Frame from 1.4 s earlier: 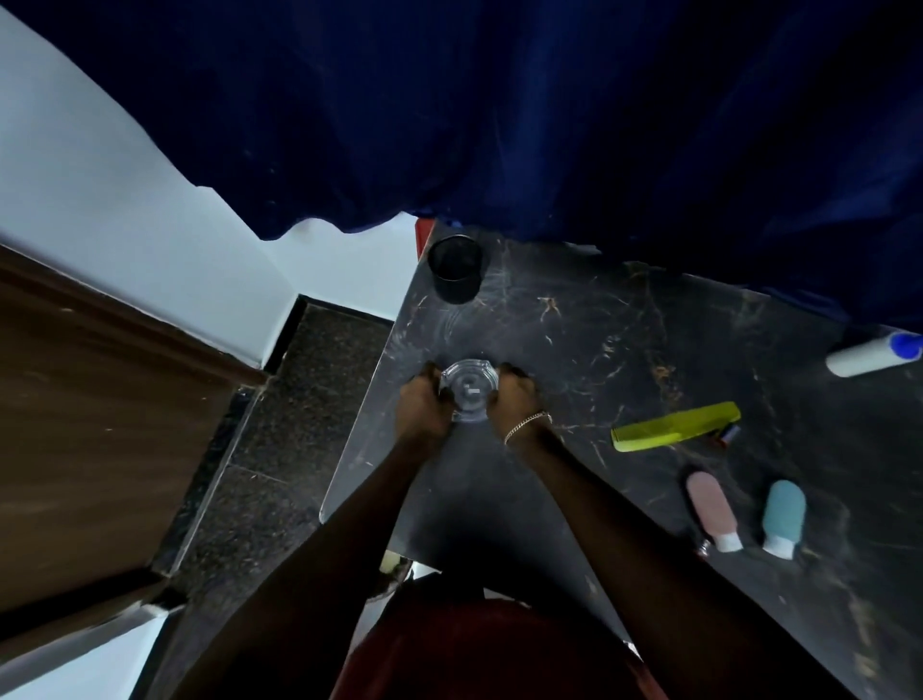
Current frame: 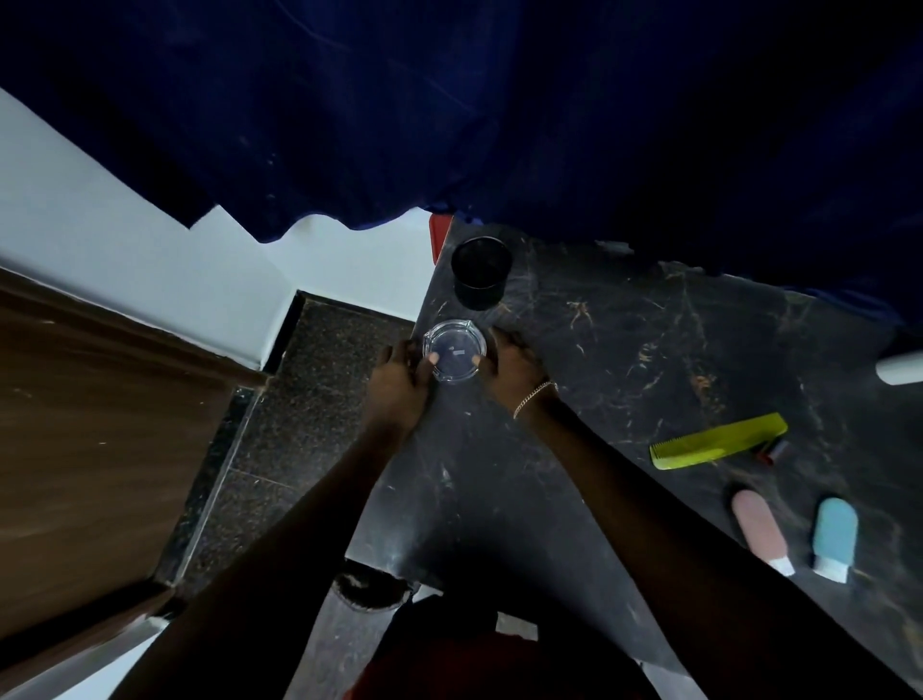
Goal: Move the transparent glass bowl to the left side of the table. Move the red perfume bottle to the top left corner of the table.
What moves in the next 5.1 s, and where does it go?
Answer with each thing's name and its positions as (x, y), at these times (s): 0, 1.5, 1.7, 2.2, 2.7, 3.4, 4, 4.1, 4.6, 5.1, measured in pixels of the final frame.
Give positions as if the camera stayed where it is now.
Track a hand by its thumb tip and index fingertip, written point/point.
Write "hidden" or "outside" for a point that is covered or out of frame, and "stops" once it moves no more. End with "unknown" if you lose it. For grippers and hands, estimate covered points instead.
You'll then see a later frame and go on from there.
red perfume bottle: (742, 596) (742, 596) (734, 612) (733, 610) (750, 570) (721, 520) (738, 564) (740, 572) (776, 639) (762, 631)
silver and red perfume cap: (773, 450) (773, 450) (773, 450) (773, 450) (773, 450) (787, 472) (807, 502) (805, 521) (837, 574) (816, 558)
left hand: (432, 357)/(420, 356) (756, 612)/(708, 538) (750, 620)/(706, 567) (751, 641)/(726, 605) (778, 583)/(762, 542) (739, 531)/(724, 492) (766, 579)/(735, 524) (762, 585)/(741, 533) (788, 635)/(769, 584) (788, 630)/(754, 565)
right hand: (478, 359)/(491, 332) (781, 632)/(799, 618) (753, 636)/(750, 631) (743, 665)/(755, 631) (823, 515)/(811, 513) (778, 449)/(777, 451) (812, 521)/(816, 485) (810, 537)/(814, 502) (811, 633)/(844, 535) (792, 620)/(813, 514)

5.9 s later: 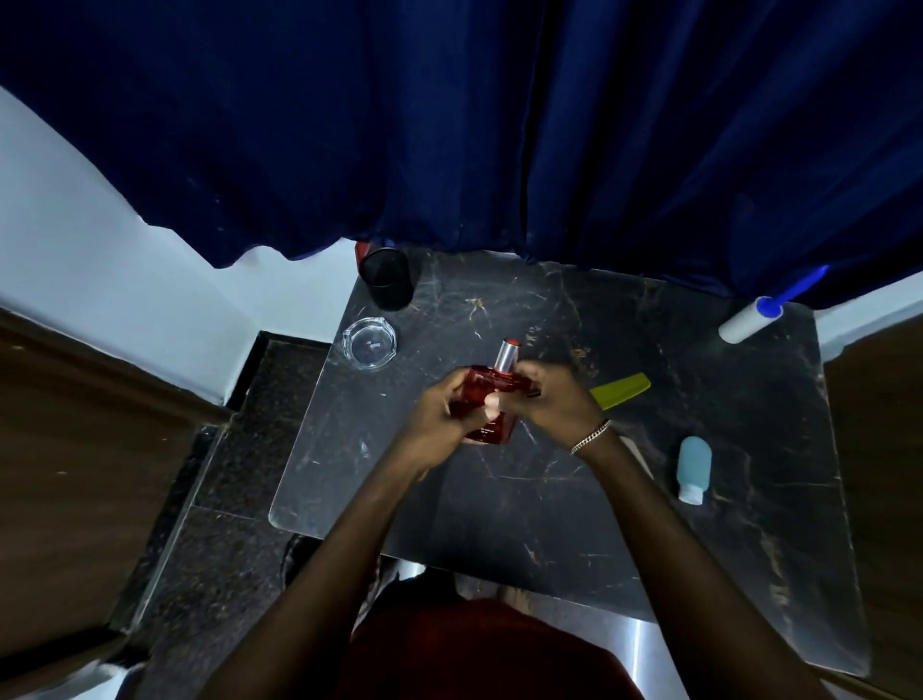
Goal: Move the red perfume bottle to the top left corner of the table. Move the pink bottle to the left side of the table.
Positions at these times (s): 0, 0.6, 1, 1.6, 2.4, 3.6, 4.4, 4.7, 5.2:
red perfume bottle: (492, 404) (456, 313) (452, 280) stops
silver and red perfume cap: (506, 355) (464, 289) (455, 259) stops
pink bottle with white cap: (636, 456) hidden hidden hidden hidden (634, 463) (587, 432) (518, 384) (455, 328)
left hand: (495, 410)/(491, 381) (446, 319)/(437, 317) (443, 308)/(445, 285) (447, 309)/(442, 277) (446, 320)/(433, 294) (630, 485)/(624, 477) (578, 454)/(579, 449) (511, 402)/(509, 397) (441, 346)/(447, 326)
right hand: (491, 404)/(496, 386) (448, 321)/(458, 299) (451, 286)/(451, 266) (452, 284)/(452, 266) (474, 315)/(495, 278) (646, 482)/(654, 471) (580, 457)/(591, 448) (505, 407)/(527, 397) (458, 346)/(465, 327)

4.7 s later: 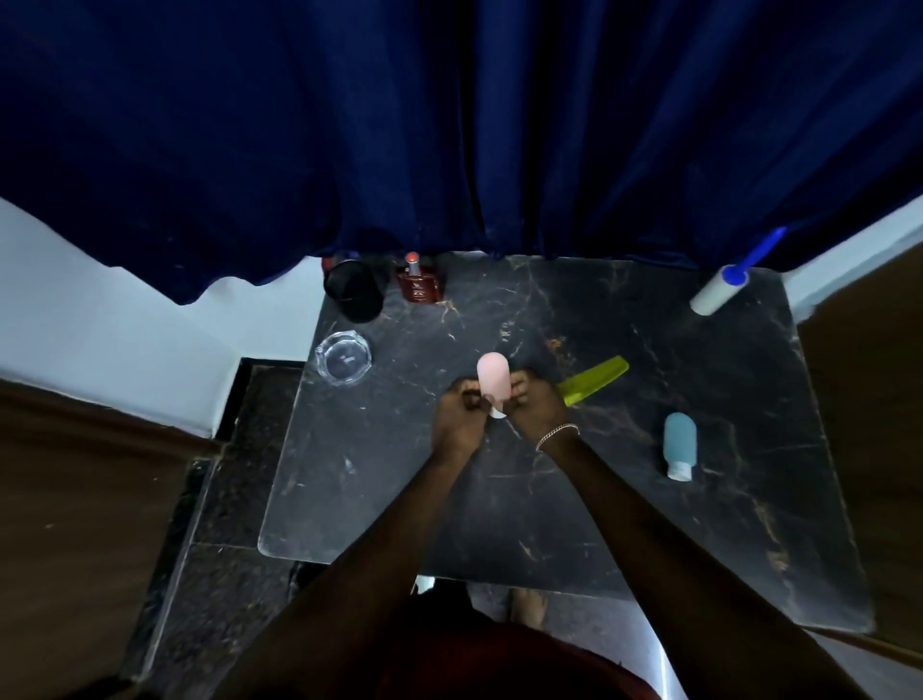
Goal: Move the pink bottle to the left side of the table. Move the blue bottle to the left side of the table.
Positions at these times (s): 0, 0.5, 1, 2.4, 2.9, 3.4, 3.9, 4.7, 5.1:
pink bottle with white cap: (493, 381) (425, 331) (417, 323) stops
light blue bottle with white cap: (679, 445) (679, 445) (679, 445) (679, 445) (679, 445) (679, 436) (670, 439) (467, 373) (410, 351)
left hand: (488, 401)/(487, 396) (414, 352)/(419, 332) (408, 344)/(410, 321) (409, 376)/(401, 351) (498, 390)/(490, 358) (634, 433)/(619, 405) (669, 437)/(664, 434) (453, 381)/(457, 374) (395, 369)/(401, 352)
right hand: (483, 407)/(504, 394) (431, 350)/(437, 330) (428, 335)/(434, 312) (430, 361)/(449, 332) (526, 393)/(550, 364) (678, 431)/(699, 414) (670, 439)/(683, 432) (466, 386)/(478, 368) (415, 363)/(416, 343)

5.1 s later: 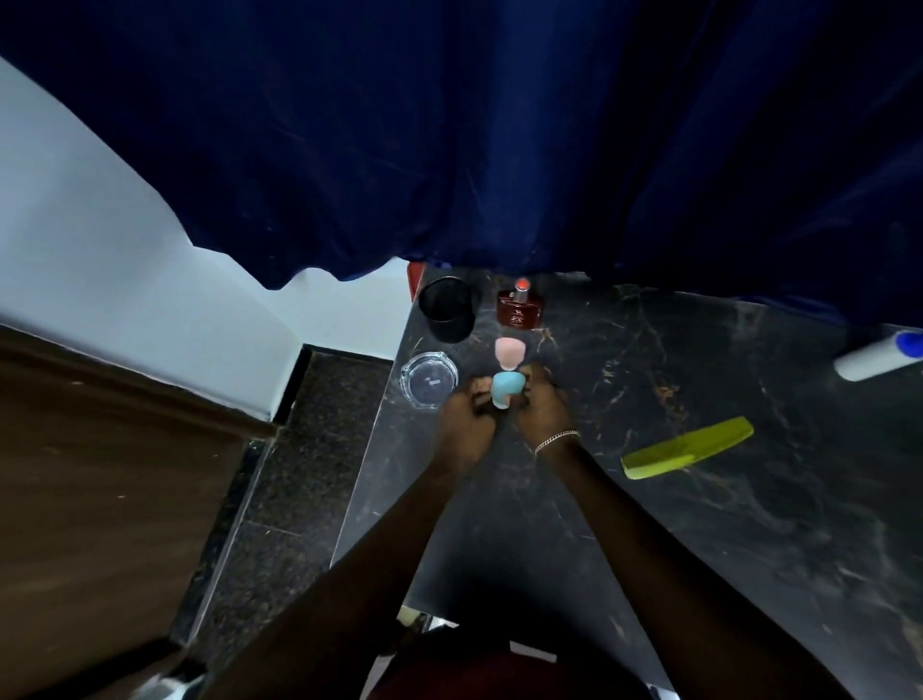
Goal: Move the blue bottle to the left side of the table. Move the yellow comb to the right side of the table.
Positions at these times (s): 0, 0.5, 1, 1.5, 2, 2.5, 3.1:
light blue bottle with white cap: (506, 387) (487, 390) stops
yellow comb: (687, 447) (687, 447) (687, 447) (687, 447) (690, 448) (671, 429) (594, 364)
left hand: (494, 410)/(499, 388) (480, 407)/(474, 389) (482, 412)/(477, 388) (531, 447)/(526, 431) (646, 486)/(635, 451) (640, 478)/(627, 462) (591, 427)/(577, 403)
right hand: (513, 402)/(515, 380) (492, 402)/(495, 382) (491, 405)/(489, 379) (561, 429)/(572, 411) (721, 445)/(747, 430) (712, 422)/(720, 418) (592, 372)/(604, 366)

